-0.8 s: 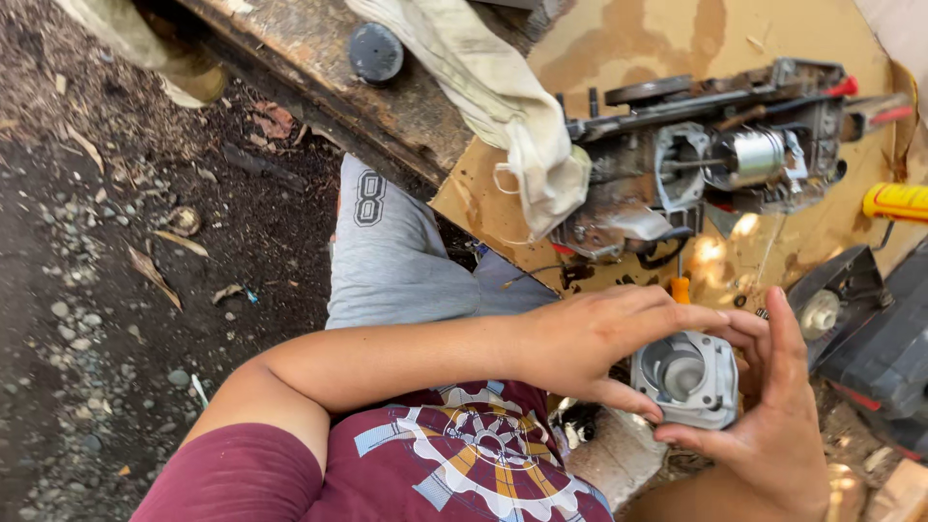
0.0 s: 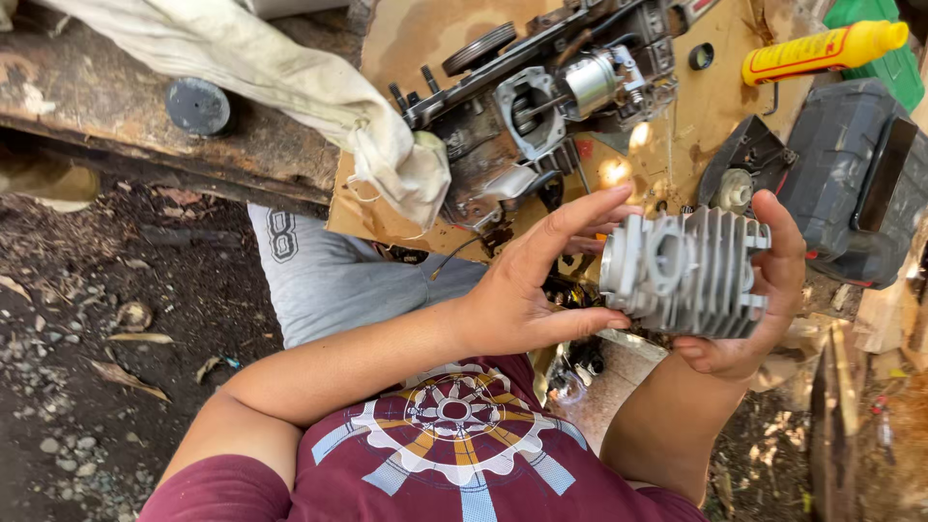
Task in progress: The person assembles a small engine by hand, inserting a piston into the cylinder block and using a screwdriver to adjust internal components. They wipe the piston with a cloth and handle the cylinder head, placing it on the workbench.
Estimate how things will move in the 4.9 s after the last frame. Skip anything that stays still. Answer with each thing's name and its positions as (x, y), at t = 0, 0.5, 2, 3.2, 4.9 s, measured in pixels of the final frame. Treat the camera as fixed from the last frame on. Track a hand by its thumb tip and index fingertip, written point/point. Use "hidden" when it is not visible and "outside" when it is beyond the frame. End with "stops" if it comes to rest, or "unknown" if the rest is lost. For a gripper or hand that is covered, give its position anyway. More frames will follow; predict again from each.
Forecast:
finned aluminum engine cylinder: (684, 271) (678, 294) (750, 259) (743, 224) (673, 79)
shiny metal piston: (587, 84) (587, 84) (587, 84) (541, 103) (547, 83)
left hand: (620, 329)/(611, 198) (615, 323)/(625, 187) (600, 115)/(585, 65) (531, 145)/(533, 72) (521, 115)/(518, 82)
right hand: (683, 345)/(769, 204) (663, 372)/(792, 235) (764, 330)/(797, 243) (792, 269)/(775, 175) (775, 110)/(694, 92)

